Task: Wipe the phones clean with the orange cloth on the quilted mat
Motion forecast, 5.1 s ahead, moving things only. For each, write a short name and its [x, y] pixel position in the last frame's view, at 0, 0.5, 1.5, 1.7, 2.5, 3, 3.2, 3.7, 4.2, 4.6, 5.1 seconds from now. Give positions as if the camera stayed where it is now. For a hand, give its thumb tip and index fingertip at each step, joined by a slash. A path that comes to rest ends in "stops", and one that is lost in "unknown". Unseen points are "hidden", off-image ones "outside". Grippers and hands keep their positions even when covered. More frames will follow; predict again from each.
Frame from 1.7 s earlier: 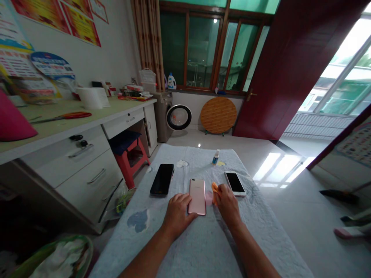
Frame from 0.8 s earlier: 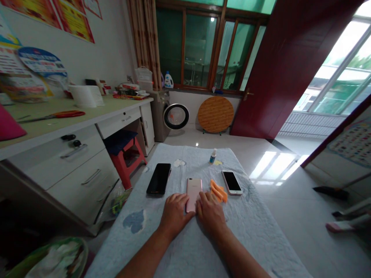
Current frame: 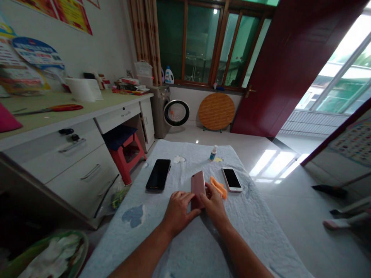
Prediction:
orange cloth: [219, 187] [219, 187] [219, 187] [219, 187] [219, 187] [219, 187] [219, 187] [219, 187] [214, 187] [213, 187] [210, 190]
rose-gold phone with white front: [198, 190] [198, 186] [193, 186] [196, 182] [237, 175] [233, 179] stops
left hand: [201, 212]/[198, 196] [198, 210]/[198, 188] [195, 202]/[192, 185] [196, 200]/[192, 184] [197, 206]/[199, 192] [196, 206]/[199, 194] [196, 206]/[199, 194] [193, 204]/[197, 195] [167, 180]/[151, 169] [165, 183]/[151, 174] [164, 181]/[150, 173]
right hand: [200, 193]/[201, 184] [198, 192]/[197, 185] [193, 195]/[194, 188] [193, 197]/[197, 183] [232, 181]/[238, 172] [230, 184]/[235, 174] [229, 184]/[234, 175] [228, 185]/[235, 176] [214, 187]/[214, 179] [215, 189]/[213, 182] [215, 190]/[210, 179]

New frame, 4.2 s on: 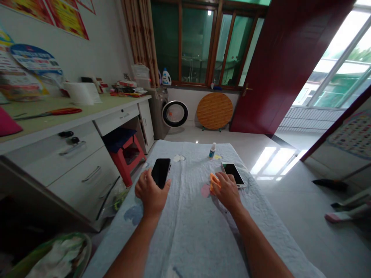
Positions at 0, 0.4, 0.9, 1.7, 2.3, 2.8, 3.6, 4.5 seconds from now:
orange cloth: [214, 182] [213, 183] [210, 185] [210, 190] [209, 189] [206, 185] [202, 199] [201, 173]
black phone: [160, 173] [161, 173] [161, 173] [192, 182] [193, 187] [198, 190] stops
left hand: [168, 178]/[152, 168] [166, 182]/[152, 173] [164, 180]/[151, 172] [195, 195]/[185, 175] [198, 202]/[187, 182] [198, 205]/[192, 186] stops
right hand: [215, 183]/[214, 176] [216, 185]/[213, 179] [215, 186]/[211, 175] [213, 189]/[208, 183] [212, 188]/[210, 186] [209, 188]/[204, 185] [205, 200]/[200, 203] [202, 172]/[200, 172]

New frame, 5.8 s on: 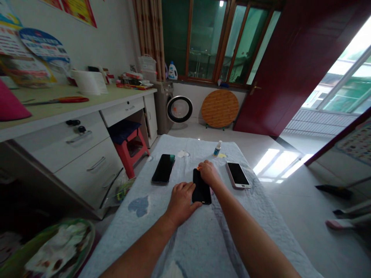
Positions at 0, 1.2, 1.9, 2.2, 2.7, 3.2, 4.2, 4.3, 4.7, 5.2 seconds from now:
orange cloth: [199, 168] [210, 180] [214, 206] [206, 197] [204, 169] [195, 167] [204, 167] [207, 168] [210, 183] [211, 197]
right hand: [201, 167]/[199, 169] [213, 177]/[210, 178] [215, 200]/[213, 206] [209, 194]/[206, 195] [206, 167]/[205, 168] [196, 166]/[195, 166] [205, 166]/[205, 168] [207, 167]/[207, 169] [210, 180]/[211, 184] [211, 196]/[210, 198]

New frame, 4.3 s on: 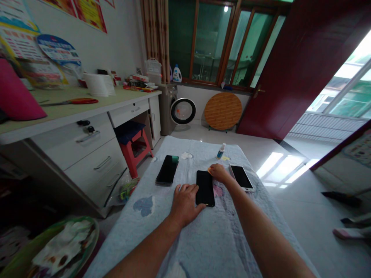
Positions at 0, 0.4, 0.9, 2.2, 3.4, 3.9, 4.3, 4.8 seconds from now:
orange cloth: [210, 170] [213, 185] [214, 199] hidden hidden hidden [198, 196] [203, 170]
left hand: [206, 205]/[201, 187] [206, 205]/[200, 188] [205, 205]/[200, 187] [203, 204]/[195, 179] [201, 203]/[192, 175] [200, 202]/[192, 174] [202, 204]/[199, 186] [204, 205]/[200, 186]
right hand: [210, 169]/[210, 172] [214, 182]/[214, 186] [214, 199]/[213, 200] [195, 177]/[194, 179] [194, 177]/[194, 179] [195, 199]/[195, 199] [200, 195]/[195, 196] [204, 170]/[203, 171]

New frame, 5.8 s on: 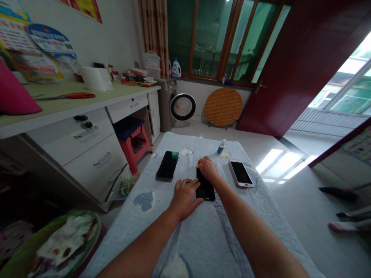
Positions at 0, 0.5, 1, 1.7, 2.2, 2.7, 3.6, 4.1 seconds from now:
orange cloth: [199, 164] [202, 186] [199, 195] [204, 194] [195, 197] [207, 204] hidden hidden
left hand: [203, 200]/[202, 184] [201, 200]/[201, 177] [200, 198]/[201, 179] [193, 192]/[203, 185] [193, 192]/[202, 185] [198, 198]/[203, 186] stops
right hand: [201, 164]/[198, 166] [204, 186]/[200, 186] [200, 195]/[195, 196] [205, 195]/[200, 195] [197, 199]/[194, 198] [208, 201]/[205, 201] [202, 200]/[199, 202] [210, 202]/[209, 204]

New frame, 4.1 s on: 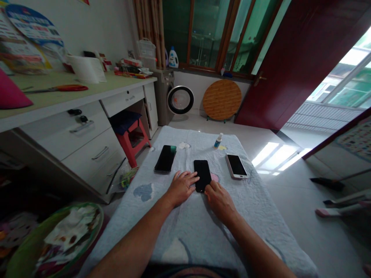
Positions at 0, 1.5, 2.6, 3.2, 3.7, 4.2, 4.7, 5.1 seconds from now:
orange cloth: hidden hidden [215, 187] [207, 161] [197, 158] [199, 170] [203, 187] [202, 167]
left hand: [195, 188]/[201, 178] [196, 190]/[200, 179] [200, 193]/[200, 178] stops
right hand: [207, 192]/[205, 194] [199, 192]/[197, 193] [216, 186]/[214, 183] [209, 161]/[207, 161] [199, 157]/[196, 157] [194, 164]/[192, 167] [203, 185]/[200, 188] [204, 165]/[200, 165]

